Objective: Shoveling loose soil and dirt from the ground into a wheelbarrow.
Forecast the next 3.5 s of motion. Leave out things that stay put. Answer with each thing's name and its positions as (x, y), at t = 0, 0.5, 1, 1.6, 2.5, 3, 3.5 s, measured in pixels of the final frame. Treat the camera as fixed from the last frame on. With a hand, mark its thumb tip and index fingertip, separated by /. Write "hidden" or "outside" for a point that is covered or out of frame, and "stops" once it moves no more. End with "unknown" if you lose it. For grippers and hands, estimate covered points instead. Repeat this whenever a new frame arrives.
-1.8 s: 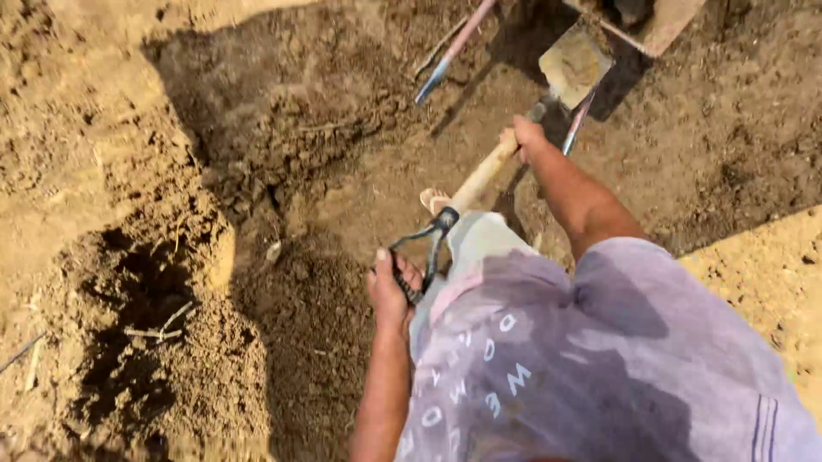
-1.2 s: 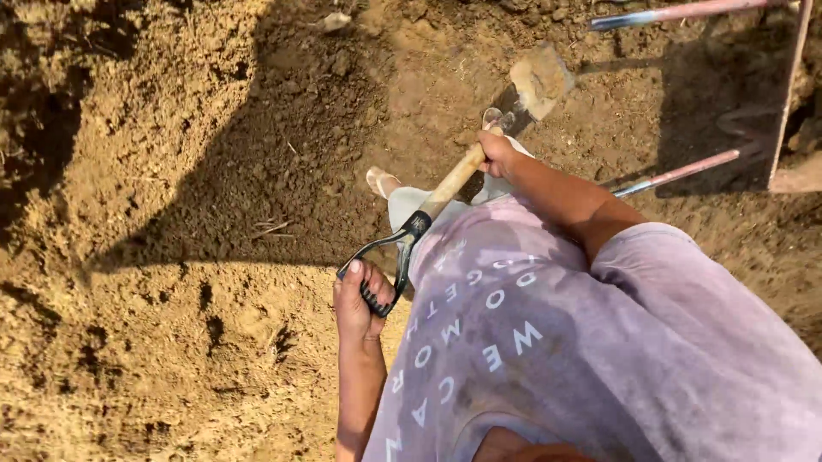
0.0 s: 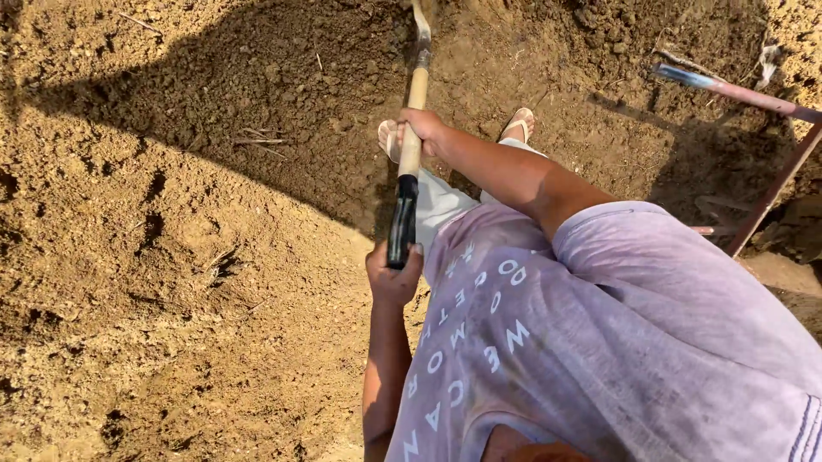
shovel with wooden shaft and black D-grip: (415, 109) (449, 91) (306, 118) (300, 61) (408, 81) (379, 73) (337, 102)
left hand: (407, 245)/(404, 256) (445, 253)/(431, 257) (219, 285)/(229, 286) (156, 200)/(190, 223) (348, 270)/(369, 270) (363, 275)/(386, 266) (316, 321)/(344, 313)
right hand: (397, 119)/(401, 124) (433, 82)/(435, 85) (332, 92)/(329, 109) (346, 44)/(345, 63) (407, 46)/(412, 45) (376, 51)/(380, 52) (333, 80)/(335, 85)

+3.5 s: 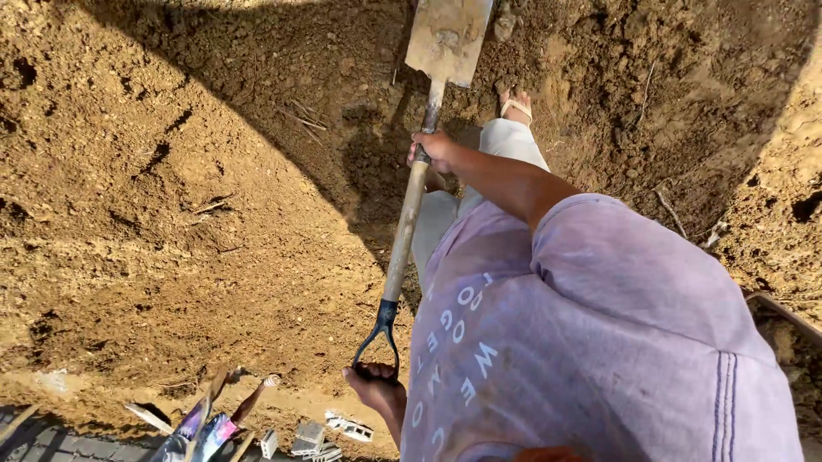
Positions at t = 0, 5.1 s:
right hand: (413, 137)/(412, 141) (639, 417)/(635, 419)

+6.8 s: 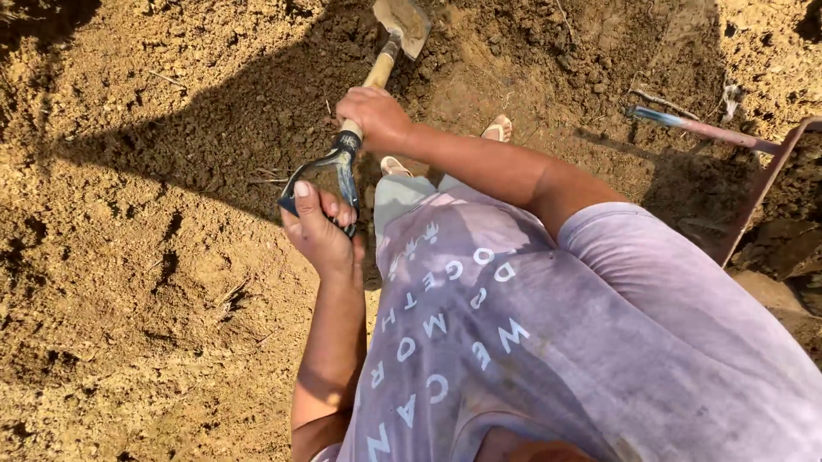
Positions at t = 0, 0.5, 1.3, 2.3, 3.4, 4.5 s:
shovel with wooden shaft and black D-grip: (372, 87) (326, 121) (301, 51) outside (349, 63) (648, 114)
left hand: (296, 187)/(309, 200) (285, 179)/(303, 198) (257, 138)/(269, 165) (293, 82)/(302, 104) (241, 143)/(262, 150) (526, 7)/(511, 28)
right hand: (353, 146)/(341, 124) (322, 156)/(319, 151) (289, 134)/(297, 123) (333, 91)/(331, 84) (374, 25)/(364, 37) (695, 140)/(685, 145)

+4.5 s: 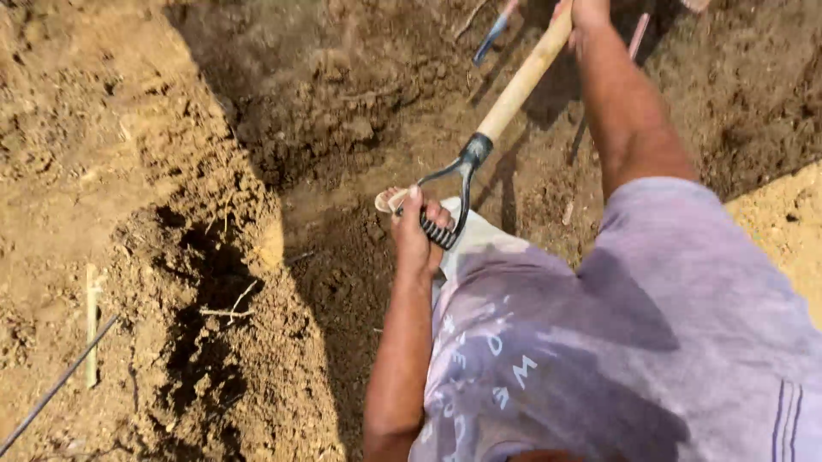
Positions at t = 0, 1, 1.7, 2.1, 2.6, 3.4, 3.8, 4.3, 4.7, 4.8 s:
shovel with wooden shaft and black D-grip: (533, 71) (391, 364) (412, 371) (416, 363) (412, 359) (393, 320) (389, 320) (378, 299) (392, 305) (387, 302)
left hand: (410, 181)/(420, 196) outside outside outside outside (424, 432)/(447, 434) (422, 432)/(441, 437) (412, 412)/(434, 414) (427, 415)/(445, 415) (425, 405)/(443, 406)
right hand: (566, 6)/(567, 15) (382, 351)/(383, 349) (394, 357)/(398, 353) (406, 360)/(410, 361) (406, 349)/(413, 353) (404, 327)/(409, 329) (398, 333)/(404, 336) (398, 326)/(404, 330) (410, 327)/(413, 329) (406, 319)/(410, 322)

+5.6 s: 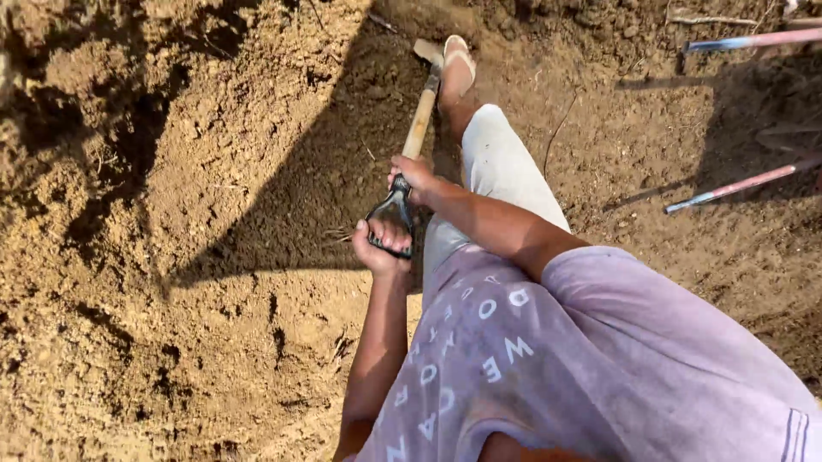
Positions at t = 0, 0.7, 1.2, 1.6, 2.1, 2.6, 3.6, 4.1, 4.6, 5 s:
shovel with wooden shaft and black D-grip: (419, 126) (424, 104) (409, 116) (424, 139) (428, 144) (438, 160) (569, 153) (458, 115) (399, 64) (335, 9)
left hand: (358, 220)/(377, 236) (365, 180)/(387, 196) (354, 193)/(372, 205) (377, 248)/(392, 254) (374, 272)/(391, 270) (334, 281)/(354, 284) (604, 128)/(584, 146) (376, 248)/(368, 239) unknown
right hand: (392, 154)/(394, 161) (399, 143)/(399, 152) (383, 147)/(382, 156) (415, 174)/(418, 187) (428, 115)/(431, 121) (441, 129)/(442, 134) (597, 141)/(585, 139) (510, 72)/(498, 79) (475, 156)/(461, 140) (605, 198)/(604, 196)

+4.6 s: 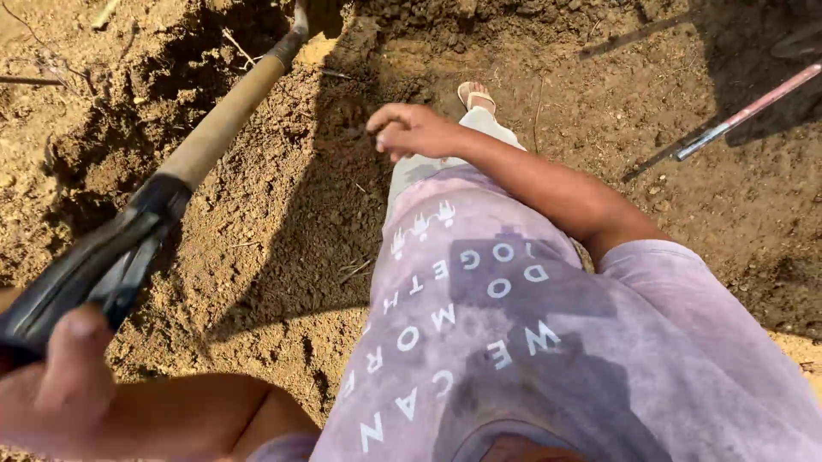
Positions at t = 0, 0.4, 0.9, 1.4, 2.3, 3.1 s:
shovel with wooden shaft and black D-grip: (330, 93) (260, 66) (229, 105) (295, 92) (305, 57) (309, 41)
right hand: (386, 137)/(376, 129) (582, 153)/(582, 152) (571, 217)/(569, 221) (571, 132)/(572, 134) (588, 154)/(588, 155) (595, 122)/(594, 128)

